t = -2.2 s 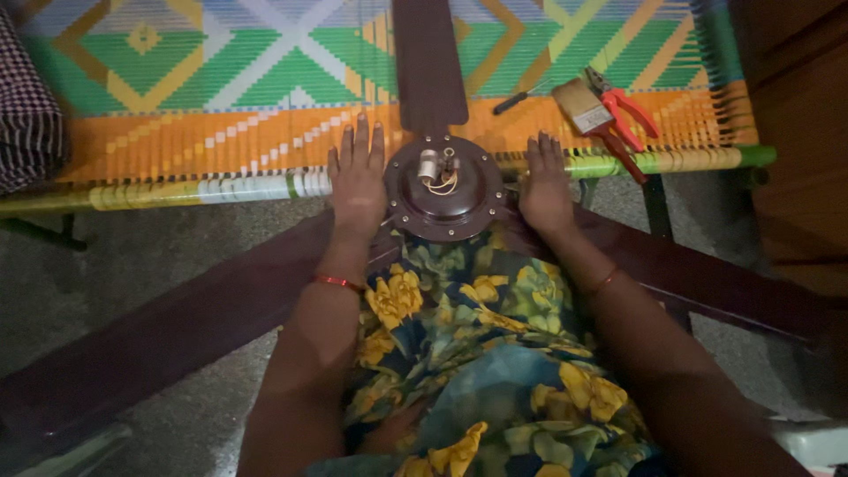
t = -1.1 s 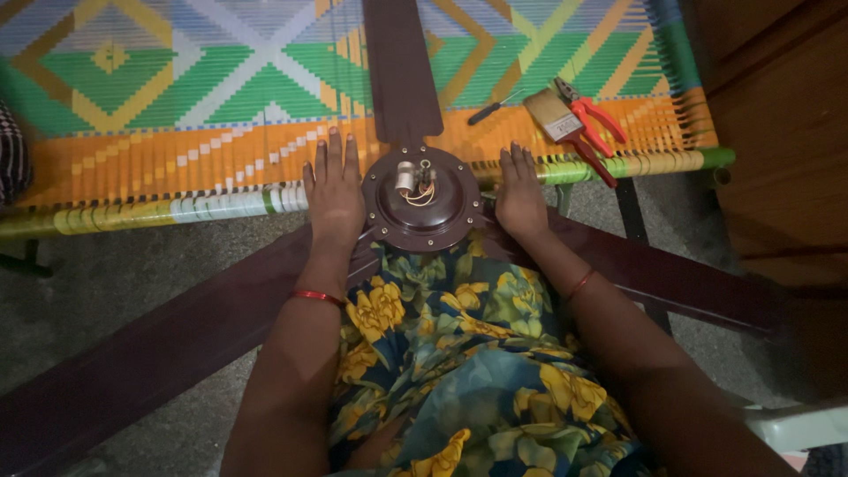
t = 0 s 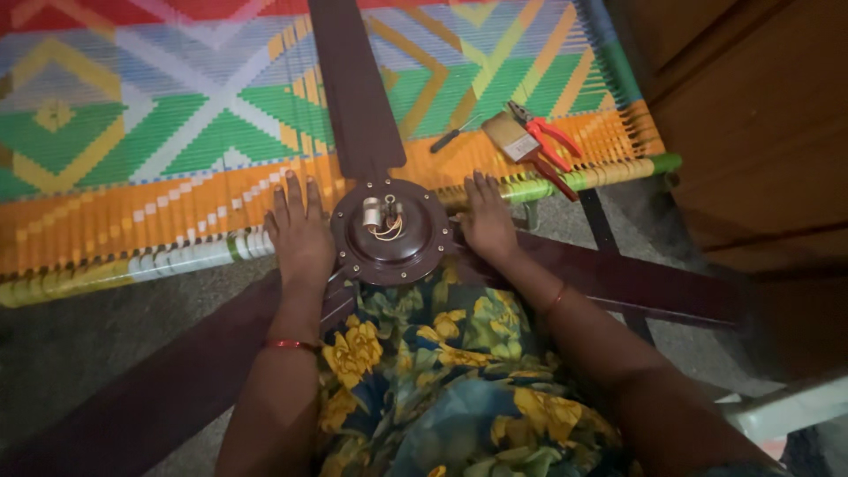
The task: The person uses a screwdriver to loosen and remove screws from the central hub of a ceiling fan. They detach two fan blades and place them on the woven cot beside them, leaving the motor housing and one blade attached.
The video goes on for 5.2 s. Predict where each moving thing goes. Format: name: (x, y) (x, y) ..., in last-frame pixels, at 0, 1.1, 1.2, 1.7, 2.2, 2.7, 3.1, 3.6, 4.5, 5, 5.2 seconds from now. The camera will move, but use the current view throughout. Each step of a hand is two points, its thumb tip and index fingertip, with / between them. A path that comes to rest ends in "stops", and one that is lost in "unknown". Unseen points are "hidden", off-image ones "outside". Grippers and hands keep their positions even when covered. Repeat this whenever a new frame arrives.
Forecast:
black-handled screwdriver: (449, 138) (449, 138) (449, 138) (452, 136) (468, 154) (476, 195) (469, 199) (450, 201) (444, 202) (449, 199) (452, 194)
left hand: (325, 218)/(309, 180) (331, 220)/(316, 180) (331, 218)/(317, 181) (335, 219)/(319, 181) (331, 220)/(319, 181) (325, 220)/(319, 183) (330, 221)/(318, 186) (328, 218)/(320, 189) (326, 223)/(320, 196) (323, 221)/(322, 201) (325, 221)/(326, 210)
right hand: (460, 217)/(471, 178) (456, 178)/(448, 144) (455, 166)/(441, 137) (440, 162)/(437, 151) (475, 155)/(481, 134) (479, 200)/(484, 167) (471, 201)/(476, 169) (452, 202)/(448, 189) (451, 194)/(446, 176) (460, 185)/(456, 171) (466, 185)/(461, 169)

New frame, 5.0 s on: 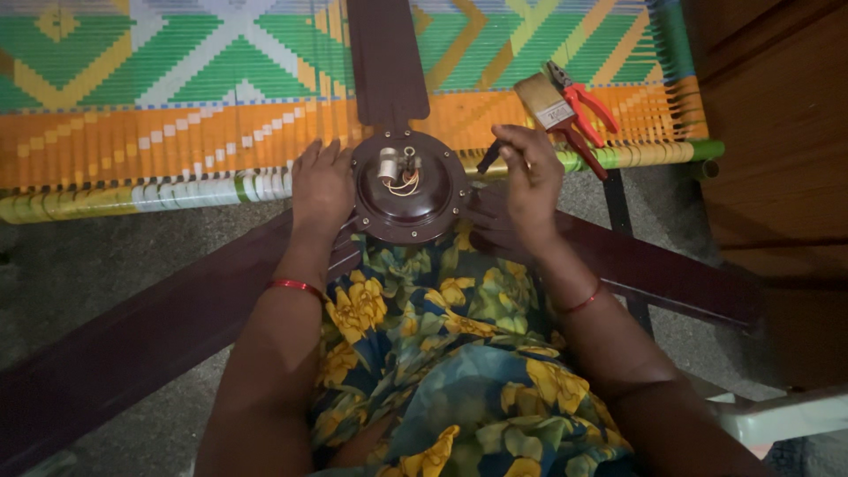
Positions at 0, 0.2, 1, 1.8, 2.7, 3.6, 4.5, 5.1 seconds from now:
right hand: (502, 144)/(499, 128) (508, 144)/(504, 126) (509, 140)/(520, 126) (496, 145)/(500, 135) (510, 138)/(509, 126) (503, 147)/(501, 126) (500, 144)/(500, 136) (504, 140)/(495, 136)

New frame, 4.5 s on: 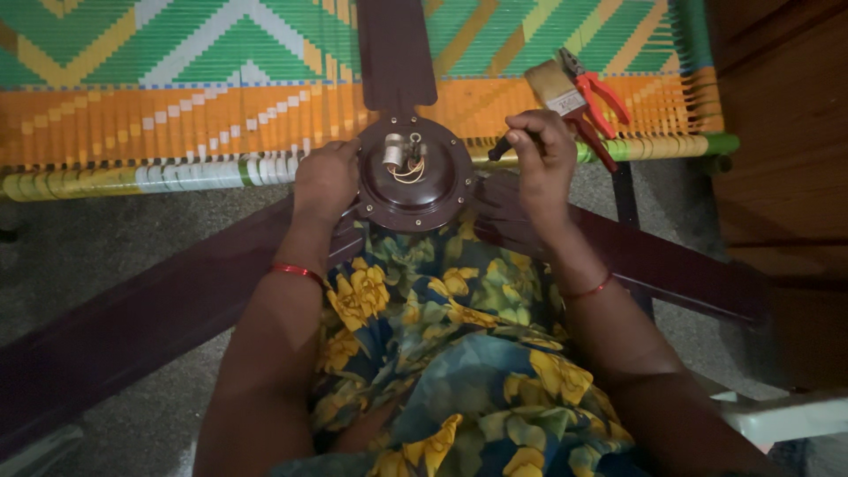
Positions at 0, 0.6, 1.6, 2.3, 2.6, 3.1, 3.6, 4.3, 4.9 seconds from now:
left hand: (354, 157)/(357, 143) (352, 156)/(356, 143) (353, 156)/(355, 141) (354, 156)/(356, 140) (353, 157)/(356, 142) (353, 155)/(355, 142) (429, 196)/(445, 180) (463, 266)/(505, 232) (464, 265)/(507, 232)
right hand: (511, 132)/(511, 124) (516, 127)/(507, 123) (518, 128)/(515, 120) (513, 132)/(513, 109) (503, 133)/(514, 124) (514, 129)/(507, 117) (510, 133)/(521, 104) (510, 133)/(513, 118) (519, 127)/(522, 116)

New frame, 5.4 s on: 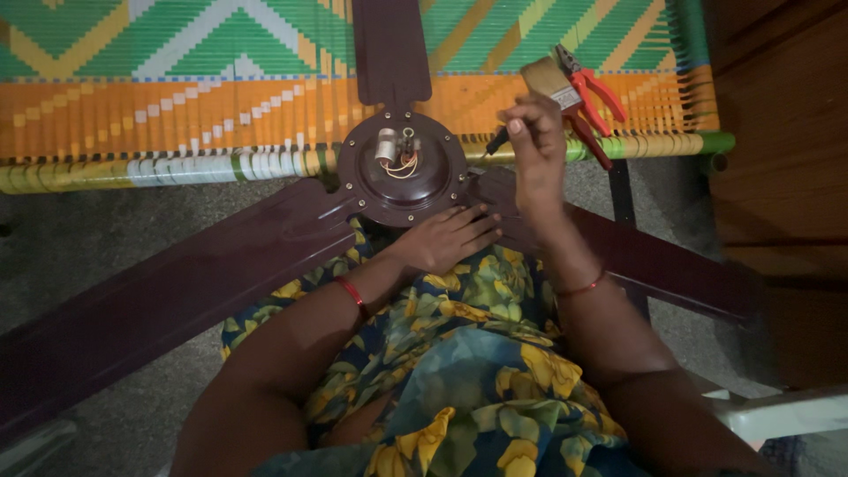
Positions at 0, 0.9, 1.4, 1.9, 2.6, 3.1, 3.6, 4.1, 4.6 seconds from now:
black-handled screwdriver: (498, 140) (492, 143) (488, 140) (486, 134) (460, 133) (445, 132) (446, 134) (437, 132) (460, 140)
left hand: (459, 259)/(497, 229) (460, 259)/(499, 231) (453, 254)/(487, 226) (491, 145)/(497, 93) (482, 144)/(473, 121) (471, 139)/(471, 123) (437, 108)/(461, 116) (457, 118)/(437, 128) (453, 124)/(468, 120)
right hand: (512, 122)/(512, 113) (505, 130)/(507, 108) (502, 131)/(500, 117) (492, 131)/(499, 110) (504, 161)/(507, 156) (488, 178)/(487, 169) stops

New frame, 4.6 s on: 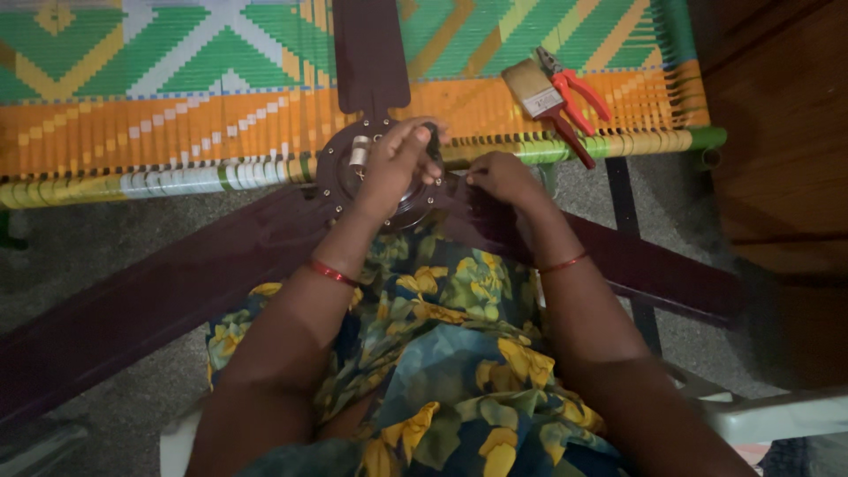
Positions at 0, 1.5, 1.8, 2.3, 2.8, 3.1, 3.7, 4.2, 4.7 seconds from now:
black-handled screwdriver: (433, 143) (460, 131) (463, 141) (453, 150) (446, 144) (416, 135) (260, 128) (273, 136) (285, 126)
small metal screw: hidden hidden hidden hidden hidden hidden (436, 182) (498, 133) hidden
left hand: (425, 128)/(441, 123) (411, 207)/(420, 191) (411, 233)/(432, 215) (416, 187)/(425, 163) (450, 160)/(448, 128) (436, 147)/(435, 137) (269, 119)/(265, 111) (279, 127)/(276, 118) (296, 120)/(288, 109)
right hand: (470, 182)/(472, 176) (455, 140)/(460, 110) (469, 129)/(469, 112) (461, 138)/(457, 128) (457, 142)/(446, 125) (461, 138)/(456, 125) (440, 185)/(439, 177) (503, 134)/(498, 126) (505, 123)/(501, 119)

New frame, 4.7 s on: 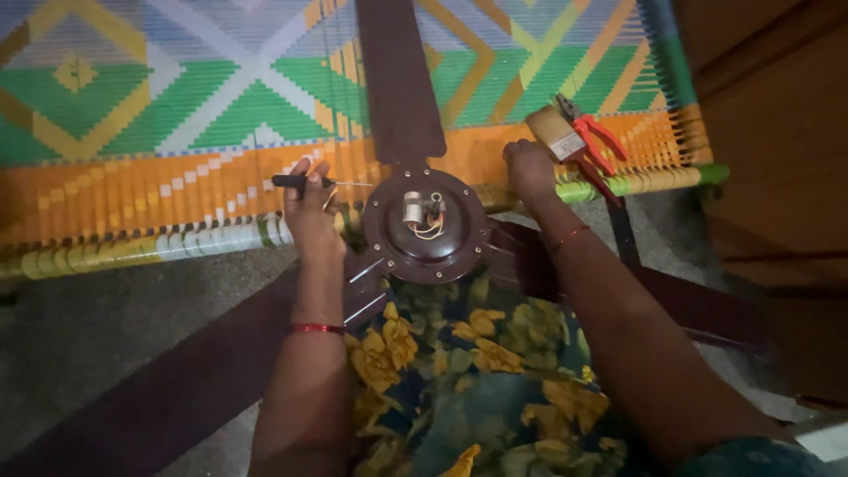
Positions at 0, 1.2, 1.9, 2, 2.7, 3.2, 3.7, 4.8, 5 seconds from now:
black-handled screwdriver: (303, 182) (526, 210) (518, 215) (518, 216) (507, 212) (496, 218) (490, 230) (481, 220) (491, 222)
left hand: (315, 176)/(305, 164) (370, 177)/(364, 147) (340, 172)/(355, 172) (339, 172)/(355, 173) (337, 170)/(357, 171) (336, 170)/(358, 171) (336, 170)/(360, 171) (347, 176)/(362, 175) (349, 177)/(363, 176)
right hand: (514, 164)/(509, 159) (537, 210)/(536, 196) (525, 207)/(530, 197) (523, 208)/(531, 198) (503, 214)/(502, 191) (485, 218)/(492, 207) (505, 205)/(508, 233) (490, 174)/(481, 189) (502, 185)/(505, 197)

